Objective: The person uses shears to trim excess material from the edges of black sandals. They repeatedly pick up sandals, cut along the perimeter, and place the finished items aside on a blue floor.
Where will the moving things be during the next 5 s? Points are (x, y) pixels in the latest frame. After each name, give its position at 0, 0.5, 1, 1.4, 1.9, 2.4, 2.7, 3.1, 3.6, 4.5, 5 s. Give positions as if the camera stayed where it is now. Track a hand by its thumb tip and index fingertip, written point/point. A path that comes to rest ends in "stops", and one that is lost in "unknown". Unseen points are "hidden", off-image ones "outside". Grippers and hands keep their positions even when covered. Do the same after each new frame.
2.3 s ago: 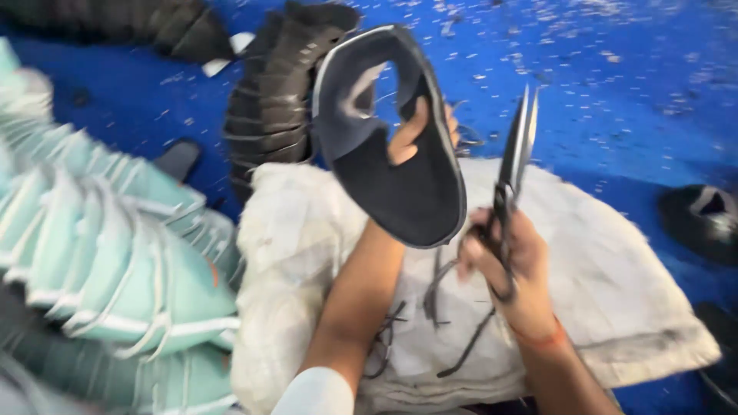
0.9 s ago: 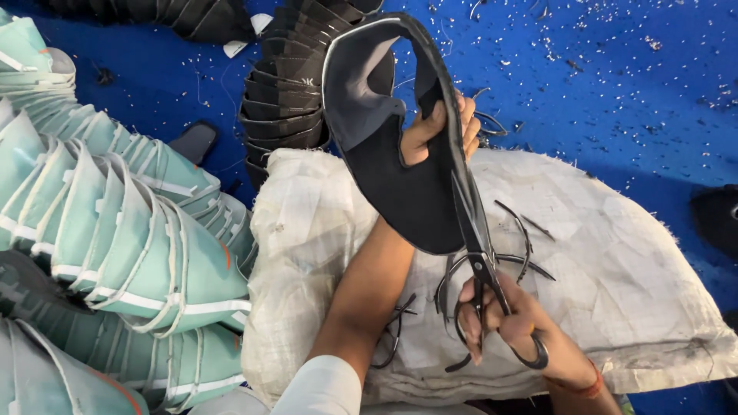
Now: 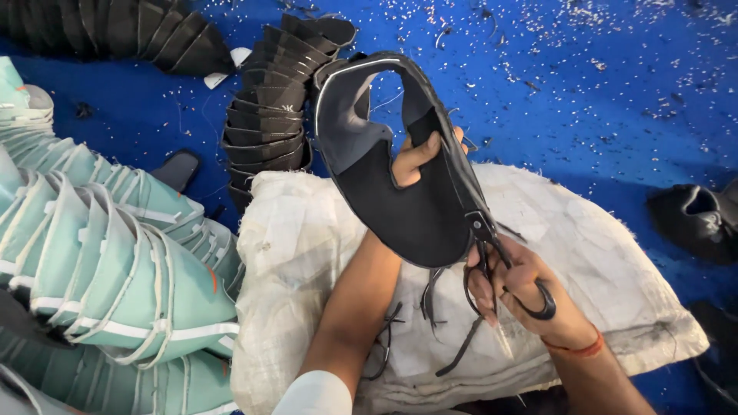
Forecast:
black-handled metal shears: (479, 226) (468, 206) (482, 189) (481, 192) (475, 191) (469, 198) (467, 196) (476, 196) (475, 197) (545, 282) (535, 254)
black sandal upper with grey lining: (398, 164) (403, 156) (418, 153) (416, 160) (408, 165) (401, 174) (400, 175) (398, 178) (398, 178) (512, 205) (451, 259)
left hand: (432, 138)/(446, 130) (435, 137)/(443, 115) (446, 137)/(457, 125) (453, 144)/(463, 134) (447, 155)/(458, 147) (442, 163)/(453, 144) (439, 169)/(454, 151) (442, 172)/(459, 153) (444, 173)/(455, 156) (473, 205)/(475, 177) (466, 173)/(487, 186)
right hand: (515, 270)/(473, 261) (520, 234)/(458, 239) (502, 223)/(475, 224) (525, 220)/(472, 227) (511, 226)/(465, 223) (485, 239)/(464, 232) (512, 237)/(457, 231) (532, 223)/(461, 233) (488, 237)/(465, 230) (550, 212)/(564, 167) (496, 260)/(520, 252)

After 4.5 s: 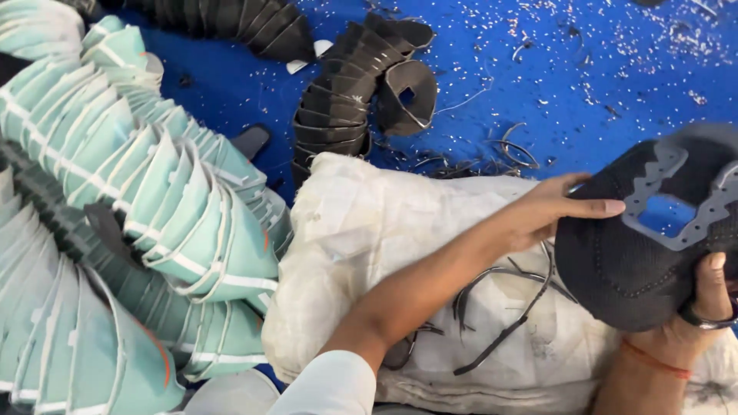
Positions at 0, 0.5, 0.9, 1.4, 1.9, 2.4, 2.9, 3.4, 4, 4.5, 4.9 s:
black-handled metal shears: (706, 316) (686, 285) (686, 292) (666, 272) outside outside outside (665, 196) (612, 188) (624, 194) (498, 274)
black sandal upper with grey lining: (657, 225) (572, 267) (478, 164) (420, 100) (414, 91) stops
black sandal upper with grey lining: hidden hidden hidden hidden hidden outside outside (494, 182) (528, 170) (477, 185) (399, 166)
left hand: (613, 211)/(617, 183) (622, 168)/(641, 190) unknown
right hand: (735, 230)/outside (628, 282)/(663, 279) (655, 278)/(685, 275) (606, 280)/(629, 266) outside outside outside (625, 212)/(611, 196) (554, 217)/(564, 207) (562, 217)/(583, 206) (541, 335)/(461, 298)

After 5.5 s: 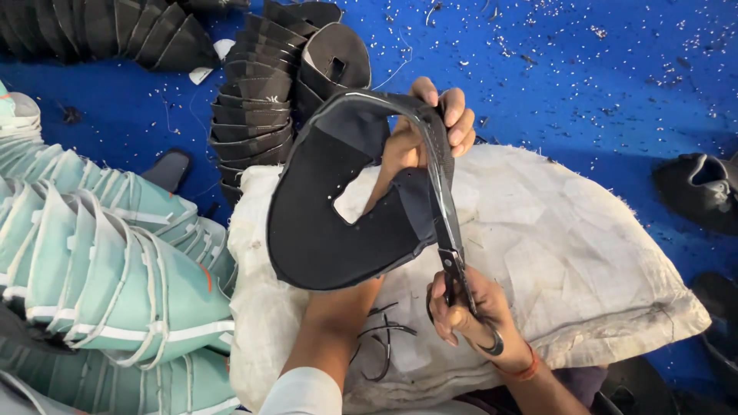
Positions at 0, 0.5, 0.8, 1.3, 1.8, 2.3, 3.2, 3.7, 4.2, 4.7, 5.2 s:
black-handled metal shears: (451, 261) (453, 258) (450, 273) (457, 273) (456, 271) (441, 300) (449, 281) (468, 264) (461, 283) (477, 253) (445, 283)
black sandal upper with grey lining: (357, 190) (356, 193) (352, 188) (360, 194) (351, 196) (341, 198) (345, 203) (352, 194) (333, 157) (347, 172) (326, 168)
left hand: (422, 131)/(430, 101) (434, 141)/(442, 115) (423, 131)/(435, 114) (449, 170)/(452, 138) (433, 176)/(451, 150) (410, 149)/(430, 157) (429, 186)/(453, 182) (443, 186)/(461, 169) (440, 160)/(454, 154) (446, 185)/(475, 177) (409, 161)/(435, 163)
right hand: (458, 313)/(437, 293) (451, 310)/(441, 293) (497, 328)/(429, 296) (488, 323)/(437, 296) (487, 323)/(442, 303) (504, 342)/(421, 327) (461, 328)/(438, 311) (533, 315)/(450, 299) (499, 334)/(431, 297) (483, 309)/(459, 284) (500, 335)/(418, 307)

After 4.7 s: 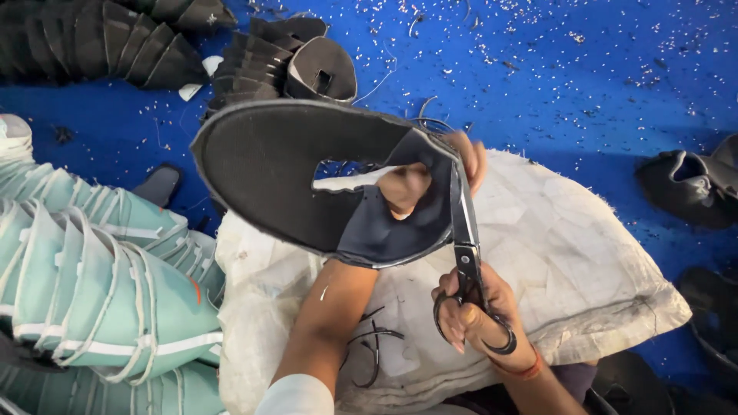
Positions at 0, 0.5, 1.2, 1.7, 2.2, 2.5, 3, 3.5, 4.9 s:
black-handled metal shears: (466, 256) (435, 287) (435, 286) (442, 288) (452, 281) (461, 277) (538, 242) (518, 201) (448, 325)
black sandal upper with grey lining: (332, 182) (311, 179) (321, 183) (328, 189) (339, 185) (348, 178) (422, 154) (457, 194) (302, 230)
left hand: (429, 190)/(457, 181) (393, 168)/(418, 169) (400, 178)/(423, 193) (405, 192)/(426, 207) (424, 196)/(439, 210) (436, 206)/(446, 212) (474, 184)/(501, 192) (455, 135)/(448, 119) (332, 144)/(325, 109)
right hand: (474, 310)/(451, 287) (490, 336)/(411, 312) (482, 339)/(419, 311) (472, 322)/(429, 320) (463, 335)/(441, 316) (485, 329)/(452, 312) (506, 304)/(503, 274) (481, 240)/(494, 225) (483, 375)/(412, 338)

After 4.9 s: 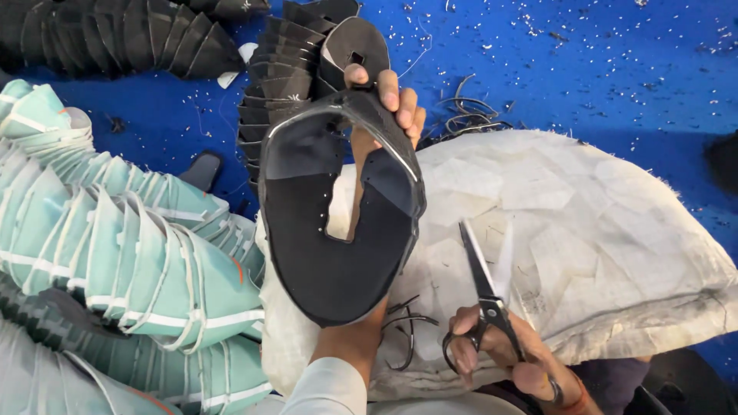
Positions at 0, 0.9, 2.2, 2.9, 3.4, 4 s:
black-handled metal shears: (492, 310) (476, 296) (662, 199) (645, 269) (646, 180) (552, 218)
black sandal upper with grey lining: (341, 207) (366, 209) (602, 97) (591, 183) (558, 202) (507, 128)
left hand: (372, 118)/(366, 81) (440, 102)/(451, 104) (475, 111)/(459, 96) (482, 205)/(460, 181) (505, 195)/(511, 174) (523, 149)/(492, 98)
right hand: (531, 365)/(452, 321) (512, 353)/(453, 309) (553, 239)/(617, 189) (609, 226)/(633, 183) (541, 247)/(568, 194) (535, 279)/(525, 201)

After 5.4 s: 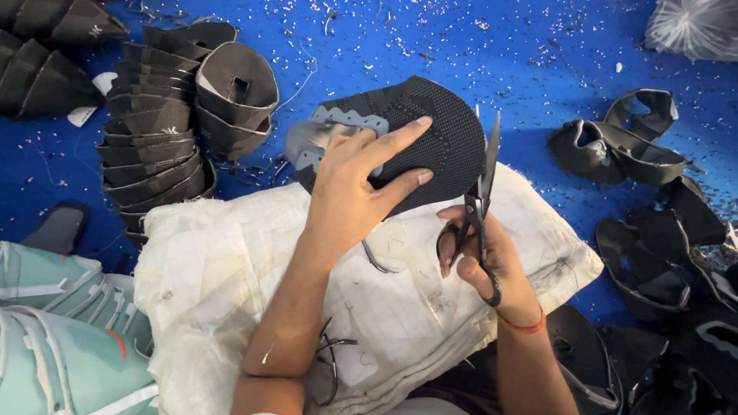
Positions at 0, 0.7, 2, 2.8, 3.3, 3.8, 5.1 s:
black-handled metal shears: (476, 210) (460, 228) (536, 205) (528, 190) (457, 191) (609, 207) (586, 332)
black sandal upper with grey lining: (392, 144) (387, 150) (447, 160) (238, 58) (228, 59) (237, 63) (237, 63)
left hand: (428, 179)/(425, 121) (416, 189)/(429, 135) (383, 128)/(397, 136) (314, 34)/(324, 27) (269, 102)/(274, 93) (346, 146)/(344, 145) (362, 133)/(360, 133)
right hand: (466, 265)/(443, 215) (433, 260)/(434, 228) (485, 232)/(501, 209) (475, 219)/(498, 201) (440, 216)/(455, 195) (571, 214)/(582, 202) (571, 330)/(572, 329)

